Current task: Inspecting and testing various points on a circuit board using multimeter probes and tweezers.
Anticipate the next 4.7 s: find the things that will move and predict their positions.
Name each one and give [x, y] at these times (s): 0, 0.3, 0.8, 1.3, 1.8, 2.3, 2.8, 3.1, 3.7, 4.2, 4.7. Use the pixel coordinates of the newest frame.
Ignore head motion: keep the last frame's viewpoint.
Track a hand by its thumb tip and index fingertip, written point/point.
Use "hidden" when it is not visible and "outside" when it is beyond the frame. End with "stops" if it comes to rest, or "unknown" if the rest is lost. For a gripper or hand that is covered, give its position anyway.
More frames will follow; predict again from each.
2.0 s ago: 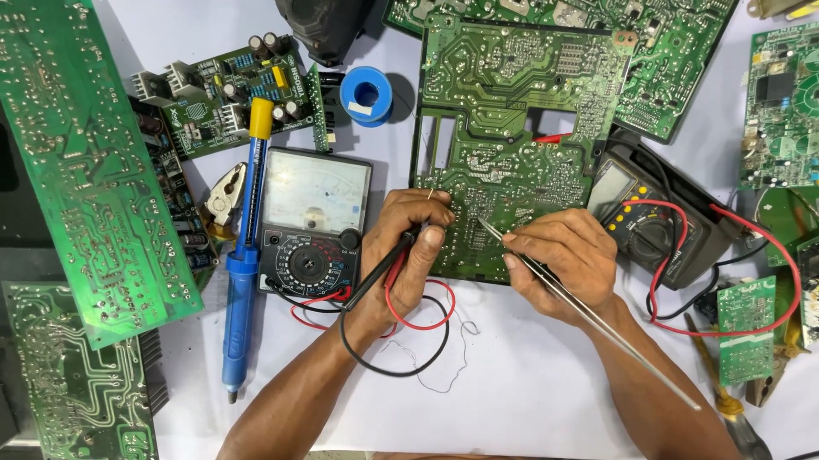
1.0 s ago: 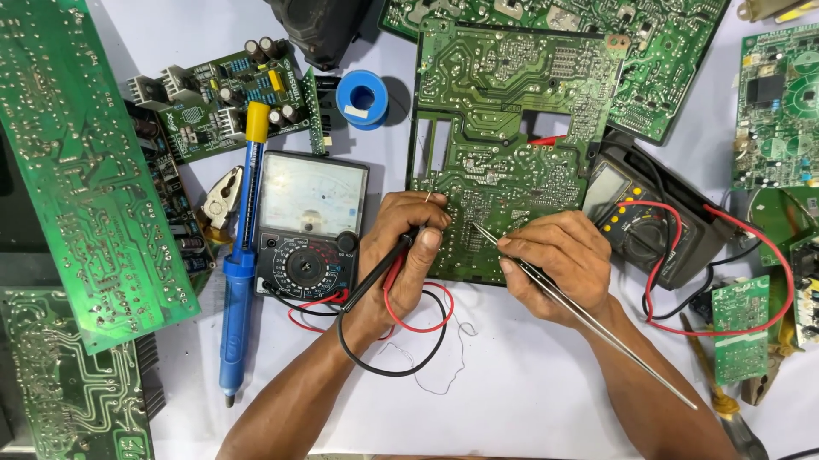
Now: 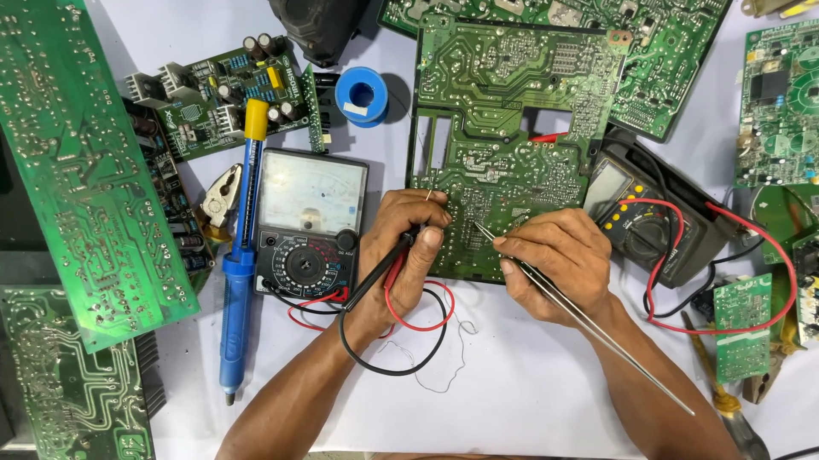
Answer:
long metal tweezers: [585, 318] [590, 319] [591, 319] [585, 316] [582, 315] [571, 314] [579, 313] [567, 316] [579, 319] stops

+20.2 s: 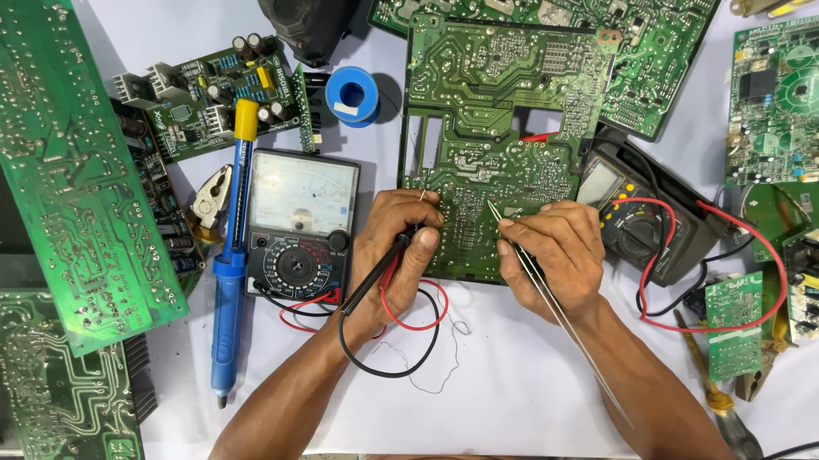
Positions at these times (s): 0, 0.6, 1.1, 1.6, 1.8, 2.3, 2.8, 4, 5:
long metal tweezers: [561, 314] [562, 317] [565, 319] [557, 313] [551, 312] [551, 305] [554, 302] [554, 307] [577, 316]
right hand: [500, 239]/[499, 230] [503, 236]/[504, 225] [498, 242]/[498, 231] [493, 237]/[493, 226] [492, 237]/[497, 226] [495, 237]/[494, 225] [503, 229]/[499, 219] [487, 248]/[483, 238] [492, 257]/[486, 252]

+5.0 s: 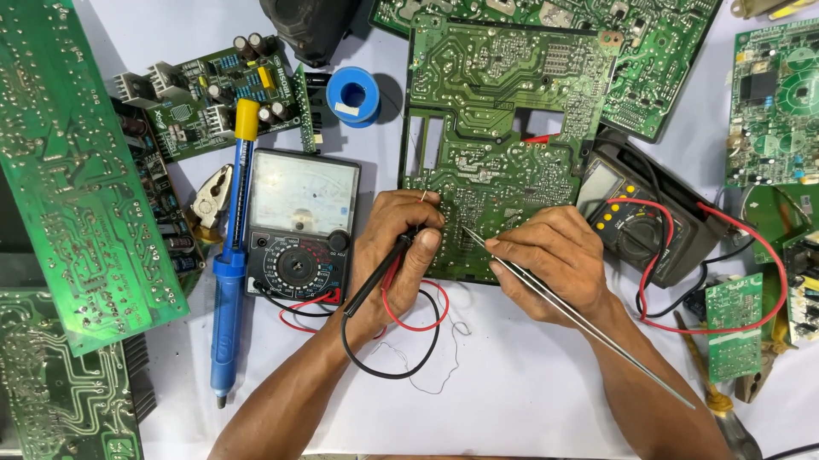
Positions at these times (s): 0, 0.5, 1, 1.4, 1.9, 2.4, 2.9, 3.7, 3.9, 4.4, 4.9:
long metal tweezers: [578, 317] [624, 314] [531, 320] [516, 376] [511, 358] stops
black multimeter probe: [381, 270] [379, 273] [382, 276] [433, 308] [530, 266] [523, 255] [521, 263] [526, 263] stops
red multimeter probe: [399, 256] [398, 260] [399, 264] [433, 248] [421, 263] [442, 256] [436, 246] [441, 252] stops
left hand: [431, 234]/[439, 228] [430, 237]/[437, 231] [432, 241]/[440, 233] [468, 253]/[452, 239] [444, 249]/[451, 194] [466, 239]/[468, 224] [463, 232]/[464, 214] [469, 238]/[471, 220] stops
right hand: [493, 258]/[488, 252] [504, 281]/[496, 272] [537, 349]/[554, 335] [469, 337]/[484, 298] [507, 261]/[509, 242] [501, 241]/[504, 234] [495, 241]/[505, 235] [497, 240]/[502, 234] [498, 238]/[501, 231] [499, 235]/[504, 229] [498, 233]/[502, 224]

